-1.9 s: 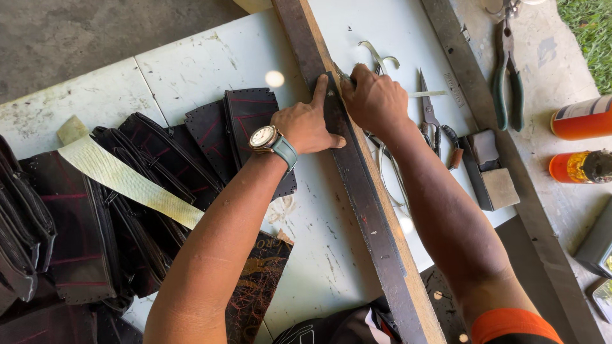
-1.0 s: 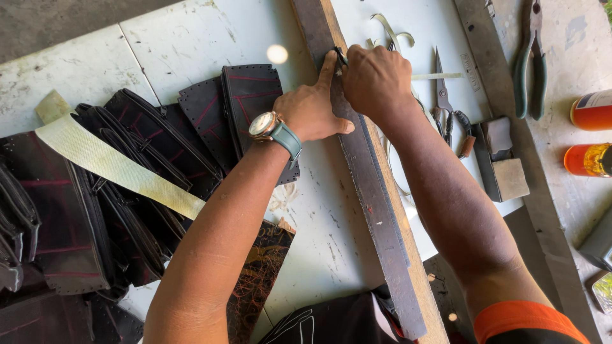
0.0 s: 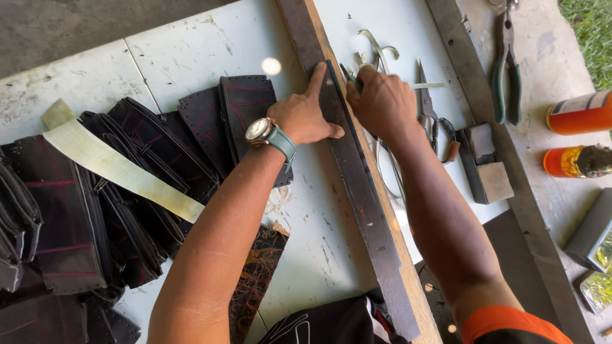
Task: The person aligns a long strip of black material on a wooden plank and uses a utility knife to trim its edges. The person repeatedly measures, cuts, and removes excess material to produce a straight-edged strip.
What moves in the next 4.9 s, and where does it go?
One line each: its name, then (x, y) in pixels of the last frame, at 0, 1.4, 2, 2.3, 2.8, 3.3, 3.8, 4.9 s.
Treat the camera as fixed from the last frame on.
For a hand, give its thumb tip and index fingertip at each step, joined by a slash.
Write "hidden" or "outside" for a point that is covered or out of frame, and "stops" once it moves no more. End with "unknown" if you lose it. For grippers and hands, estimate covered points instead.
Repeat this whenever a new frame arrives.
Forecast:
teal utility knife: (355, 82) (357, 137) (369, 175) (368, 171) (366, 168) (367, 167) (367, 167) (374, 198)
long dark metal ruler: (346, 148) (345, 148) (345, 157) (349, 161) (347, 168) (351, 171) (350, 170) (350, 176)
left hand: (339, 135)/(317, 60) (339, 136)/(317, 65) (336, 134)/(321, 67) (340, 135)/(334, 107) (361, 212)/(341, 156) (366, 212)/(347, 162) (365, 214)/(350, 168) (370, 227)/(354, 171)
right hand: (349, 83)/(365, 91) (355, 139)/(371, 146) (366, 175)/(380, 177) (366, 174)/(380, 179) (363, 173)/(376, 172) (363, 172)/(376, 173) (364, 171)/(377, 171) (372, 208)/(386, 206)

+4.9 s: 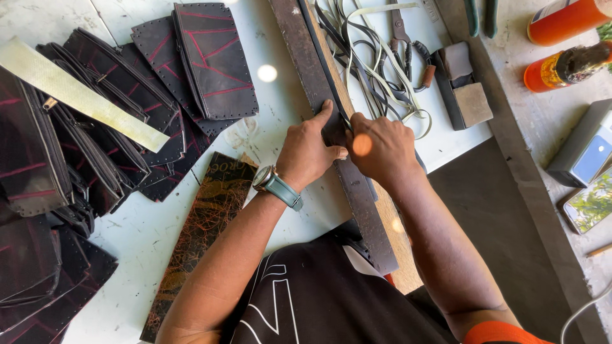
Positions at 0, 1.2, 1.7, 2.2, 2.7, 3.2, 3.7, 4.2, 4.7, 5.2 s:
teal utility knife: (350, 127) (396, 171) (344, 92) (341, 101) (360, 151) (373, 191) (393, 232) (439, 186) (406, 152) (362, 86)
long dark metal ruler: (323, 103) (321, 104) (323, 100) (322, 101) (324, 106) (323, 109) (323, 111) (327, 98) (328, 93) (323, 90)
right hand: (348, 136)/(362, 136) (381, 173)/(397, 177) (340, 94)/(357, 96) (338, 107)/(356, 110) (353, 151)/(369, 151) (366, 185)/(382, 190) (389, 233)/(401, 235) (437, 189)/(446, 191) (396, 151)/(407, 153) (344, 82)/(357, 86)

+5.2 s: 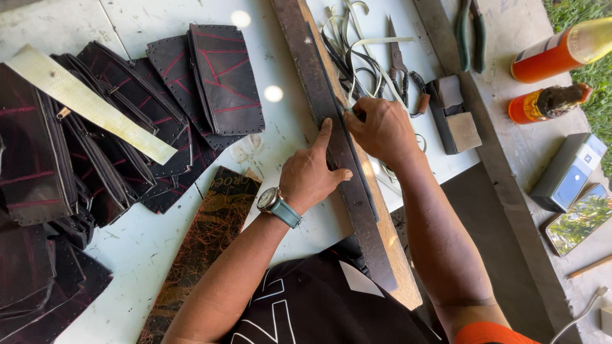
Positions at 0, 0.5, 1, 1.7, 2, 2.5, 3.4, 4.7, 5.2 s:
teal utility knife: (361, 117) (399, 141) (397, 177) (421, 148) (484, 84) (553, 43) outside (479, 142) (458, 169)
long dark metal ruler: (325, 119) (318, 119) (276, 113) (283, 111) stops
thin black lace with pale backing: (341, 117) (341, 117) (343, 119) (349, 139) (415, 107) (448, 48) outside (421, 100) (407, 140)
narrow black offcut with pale backing: hidden (336, 119) (336, 119) (338, 98) (357, 102) (369, 102) (354, 137) (342, 146) (342, 146)
left hand: (349, 177)/(324, 118) (340, 172)/(317, 121) (311, 167)/(286, 129) (331, 178)/(344, 147) (339, 177)/(346, 146) (371, 145)/(368, 143) (327, 161)/(318, 130) outside (379, 3)/outside
right hand: (345, 113)/(357, 116) (380, 131)/(389, 134) (369, 172)/(387, 181) (409, 147)/(416, 152) (467, 86)/(475, 91) (508, 38)/(519, 46) outside/(564, 2) (443, 136)/(449, 125) (430, 161)/(441, 146)

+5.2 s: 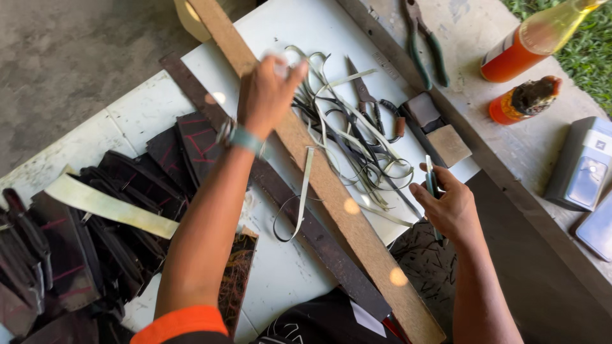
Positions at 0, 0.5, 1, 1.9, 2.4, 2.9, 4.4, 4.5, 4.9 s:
teal utility knife: (433, 191) (412, 208) (362, 208) (247, 286) (247, 286) (247, 286) (343, 235) (334, 231) (294, 222)
narrow black offcut with pale backing: (302, 203) (282, 181) (200, 166) (182, 180) (218, 191) (250, 229) hidden outside (479, 164)
left hand: (310, 71)/(285, 72) (269, 150)/(265, 152) (164, 129)/(156, 129) (176, 129)/(175, 110) (155, 94)/(156, 89) (138, 90)/(147, 87) (339, 244)/(340, 219) (323, 248)/(324, 223) (317, 270)/(320, 246)
right hand: (412, 187)/(424, 168) (402, 196)/(407, 174) (366, 202)/(363, 180) (230, 194)/(237, 162) (308, 206)/(280, 211) (345, 239)/(321, 244) outside outside (471, 177)/(497, 147)

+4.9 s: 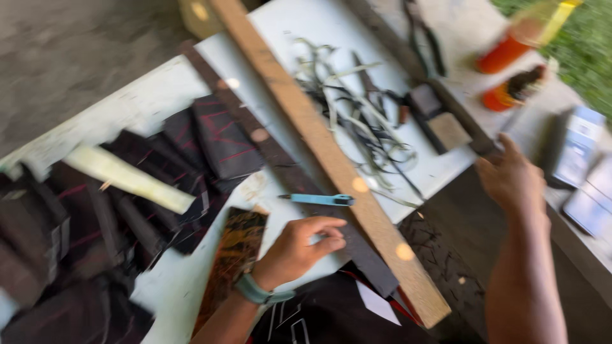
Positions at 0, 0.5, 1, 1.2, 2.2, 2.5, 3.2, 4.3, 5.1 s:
teal utility knife: (318, 199) (318, 199) (292, 198) (340, 174) (435, 140) (468, 129) stops
wide black strip with cream backing: (129, 178) (129, 178) (129, 178) (118, 170) (73, 173) (190, 139) (265, 197) (322, 140) (225, 124)
left hand: (340, 243)/(342, 222) (171, 194)/(161, 184) (203, 218)/(197, 194) (207, 219)/(197, 190) (87, 179)/(65, 181) (119, 94)/(91, 82) (161, 259)/(162, 252) (331, 145)/(328, 136) (200, 42)/(202, 44)

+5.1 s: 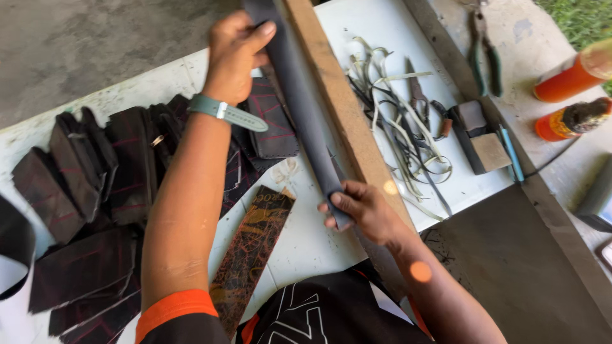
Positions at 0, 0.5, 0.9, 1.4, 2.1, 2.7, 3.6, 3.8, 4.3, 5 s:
long dark metal ruler: (337, 167) (337, 167) (337, 167) (337, 167) (331, 146) (378, 152) (386, 113) (358, 114) (353, 117) (358, 123)
wide black strip with cream backing: (301, 110) (377, 132) (381, 130) stops
hair-thin black sliver: hidden (367, 134) (367, 134) (367, 134) (367, 134) (343, 146) hidden hidden hidden hidden
left hand: (270, 27)/(271, 29) (329, 60)/(324, 58) (328, 71)/(319, 63) (300, 67)/(293, 52) (297, 124)/(292, 108) (318, 178)/(318, 179) (317, 117)/(310, 111) (321, 82)/(302, 58) (326, 96)/(311, 69) (325, 95)/(310, 68)
right hand: (338, 198)/(330, 197) (401, 214)/(403, 210) (397, 214)/(408, 205) (374, 274)/(379, 234) (392, 278)/(381, 236) (429, 275)/(414, 235) (408, 245)/(412, 197) (383, 249)/(393, 200) (376, 243)/(393, 204) (376, 245)/(392, 219)

